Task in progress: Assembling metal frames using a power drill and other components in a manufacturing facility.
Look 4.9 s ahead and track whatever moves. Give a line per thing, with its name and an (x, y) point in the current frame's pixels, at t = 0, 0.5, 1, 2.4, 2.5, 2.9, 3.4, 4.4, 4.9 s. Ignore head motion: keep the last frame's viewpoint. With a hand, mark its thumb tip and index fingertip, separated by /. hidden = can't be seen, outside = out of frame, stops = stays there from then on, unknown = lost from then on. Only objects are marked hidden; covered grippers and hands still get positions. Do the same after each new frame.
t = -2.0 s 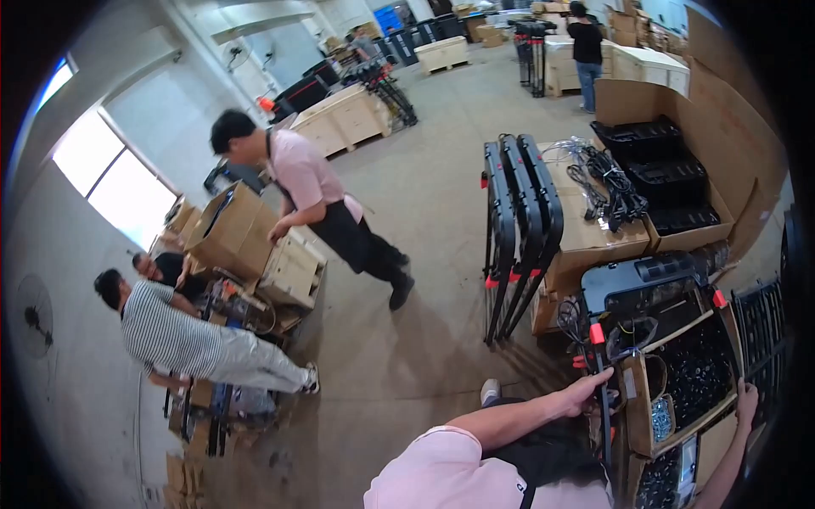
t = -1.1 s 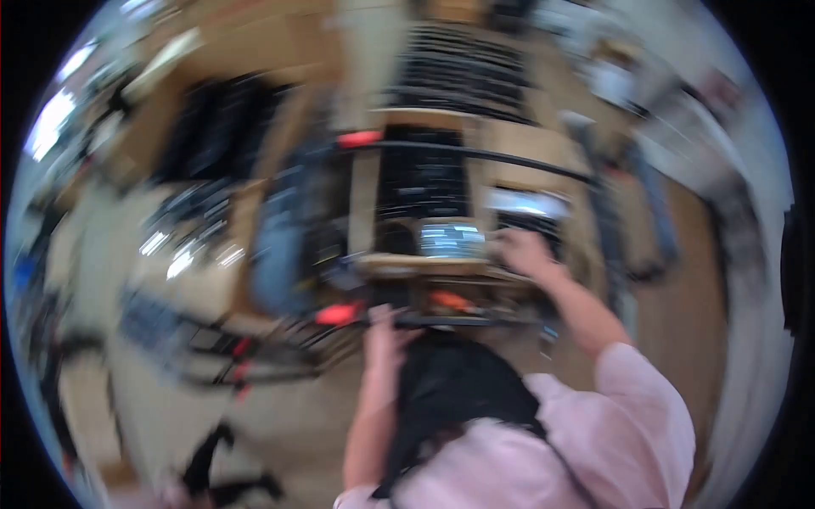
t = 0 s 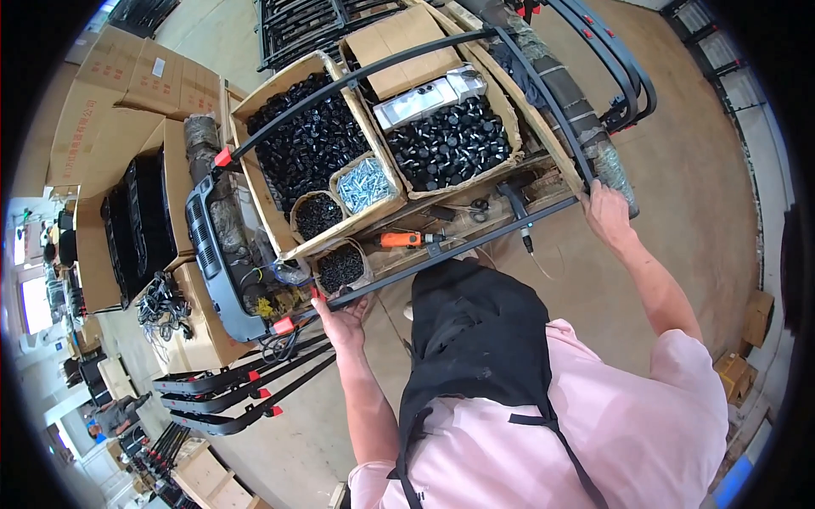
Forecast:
black metal frame with plastic console and red clips: (216, 267) (214, 269) (214, 275) (206, 268) (207, 265) (204, 245) (211, 233) (203, 274) (209, 270)
left hand: (310, 301)/(330, 286) (317, 297)/(339, 283) (322, 295)/(346, 289) (365, 310)/(366, 323) (383, 298)/(383, 306) (581, 226)/(581, 201) (607, 217)/(608, 207) (594, 214)/(585, 195) (603, 217)/(602, 204)
right hand: (579, 194)/(595, 195) (584, 195)/(601, 195) (589, 191)/(596, 175) (591, 201)/(594, 180) (582, 170)/(587, 151) (485, 29)/(505, 35) (492, 32)/(505, 35) (486, 35)/(483, 20) (505, 31)/(506, 25)

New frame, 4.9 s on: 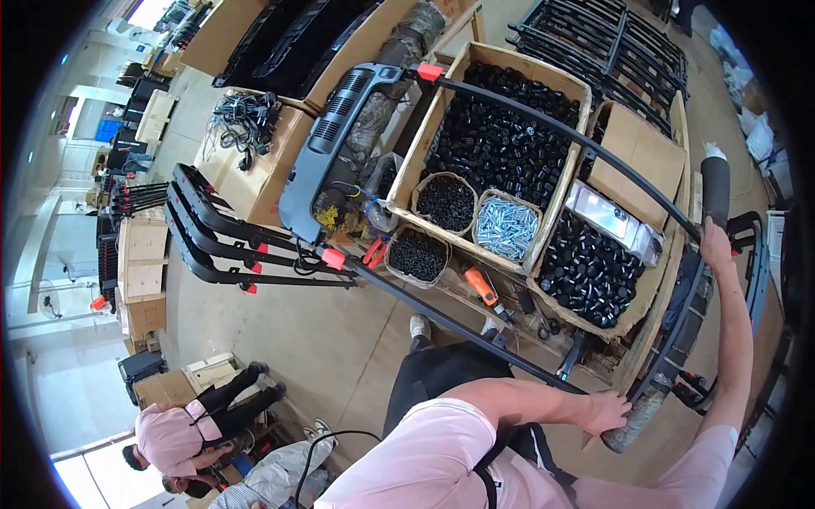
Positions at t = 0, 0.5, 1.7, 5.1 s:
black metal frame with plastic console and red clips: (318, 150) (303, 151) (346, 135) (304, 159)
left hand: (604, 428)/(614, 421) (614, 420)/(623, 408) (606, 429)/(617, 417) (627, 425)/(624, 412)
right hand: (705, 239)/(710, 236) (700, 218)/(705, 211) (701, 229)/(707, 224) (699, 220)/(704, 208)

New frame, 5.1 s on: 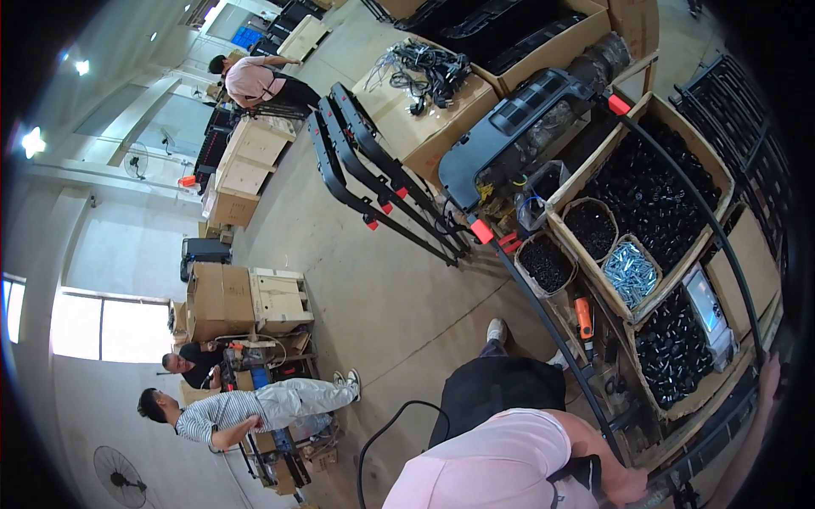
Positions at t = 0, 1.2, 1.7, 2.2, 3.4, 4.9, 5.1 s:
black metal frame with plastic console and red clips: (499, 134) (495, 133) (520, 130) (525, 126) (511, 145) stops
bundled black power cord: (452, 227) (452, 227) (452, 227) (452, 227) (452, 227) (472, 239) (463, 235)
left hand: outside/(631, 506) (625, 506)/(640, 497) outside/(631, 503) (616, 507)/(628, 502) (603, 326)/(606, 311) (476, 217)/(474, 214) (459, 232)/(461, 223)

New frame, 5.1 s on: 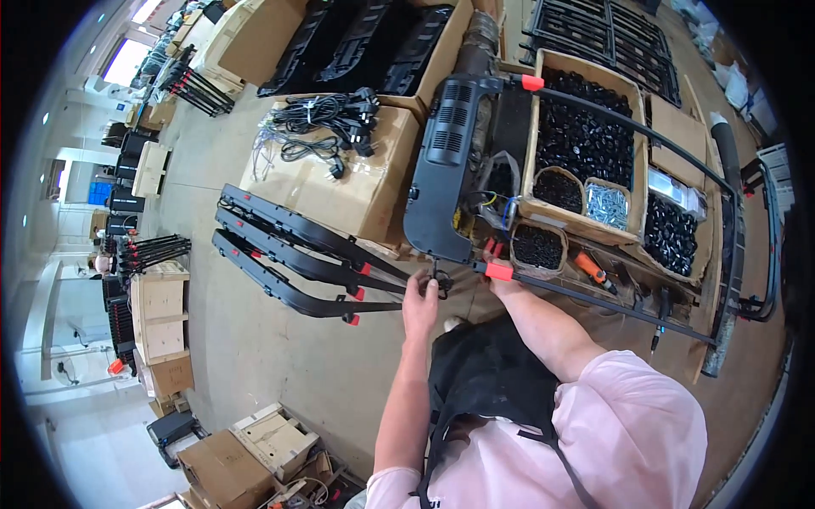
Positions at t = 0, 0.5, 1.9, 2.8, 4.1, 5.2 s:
red-handled pliers: (492, 248) (455, 313) (437, 294) (440, 288) (457, 299) (519, 262)
bundled black power cord: (436, 282) (457, 281) (448, 288) (446, 286) (457, 277) (418, 347)
left hand: (433, 281)/(425, 272) (430, 296)/(432, 292) (445, 276)/(451, 260) (444, 274)/(455, 259) (454, 251)/(458, 257) (417, 344)/(422, 344)
right hand: (485, 250)/(485, 255) (467, 320)/(471, 322) (448, 294)/(449, 295) (451, 288)/(456, 288) (471, 302)/(481, 296) (526, 269)/(538, 250)

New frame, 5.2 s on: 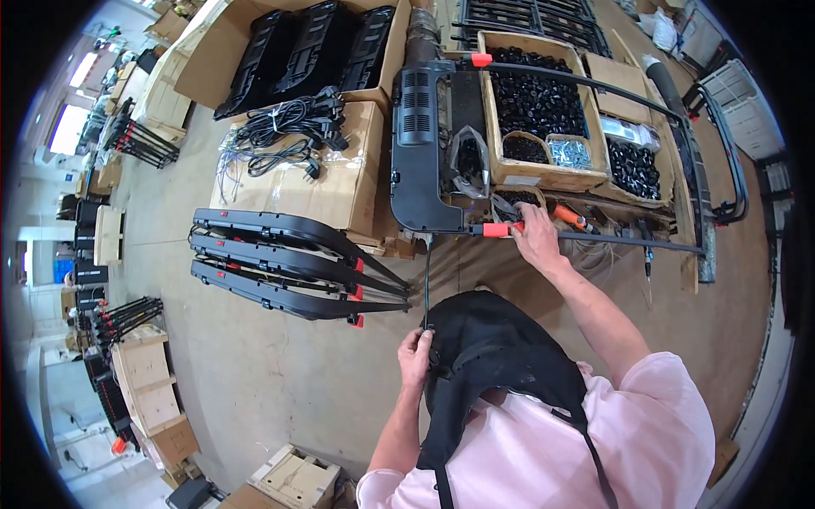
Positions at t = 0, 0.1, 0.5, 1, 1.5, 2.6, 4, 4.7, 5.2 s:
red-handled pliers: (512, 213) (512, 213) (502, 223) (502, 229) (453, 250) (437, 270) (553, 200) (566, 211) (550, 271)
bundled black power cord: (428, 333) (428, 331) (427, 352) (415, 364) (414, 374) (411, 357) (275, 151) (296, 156) (296, 156)
left hand: (427, 330)/(431, 330) (427, 328)/(430, 329) (422, 347)/(429, 352) (411, 350)/(416, 358) (426, 360)/(427, 366) (413, 359)/(414, 364) (207, 154)/(220, 152) (219, 141)/(217, 146) (467, 156)/(462, 152)
right hand: (514, 226)/(521, 206) (514, 225)/(519, 206) (501, 234)/(500, 215) (501, 233)/(502, 217) (443, 255)/(450, 252) (435, 278)/(434, 270) (535, 216)/(533, 222) (554, 234)/(554, 234) (541, 294)/(541, 285)

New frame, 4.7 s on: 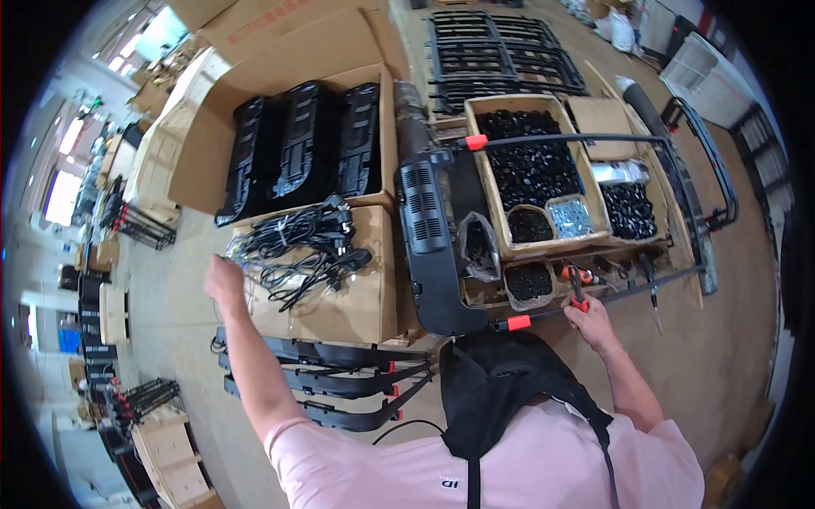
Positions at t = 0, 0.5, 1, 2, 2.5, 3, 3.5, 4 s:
black metal frame with plastic console and red clips: (430, 244) (422, 236) (415, 237) (430, 249) stops
red-handled pliers: (577, 293) (568, 349) (563, 332) (496, 304) (496, 304) hidden hidden hidden
orange electric screwdriver: (585, 275) (585, 275) (585, 275) (575, 274) (607, 310) (570, 343) (529, 387) (484, 324)
left hand: (226, 258)/(224, 262) (475, 246)/(469, 242) (478, 237)/(473, 234) (537, 332)/(536, 327) (577, 329)/(571, 325) (539, 329)/(559, 336) (496, 375)/(498, 371) (512, 359)/(491, 369)
right hand: (567, 310)/(566, 309) (561, 365)/(559, 354) (551, 348)/(550, 342) (579, 291)/(586, 277) (612, 324)/(612, 317) (600, 351)/(599, 341) (505, 386)/(499, 357) (477, 326)/(467, 306)

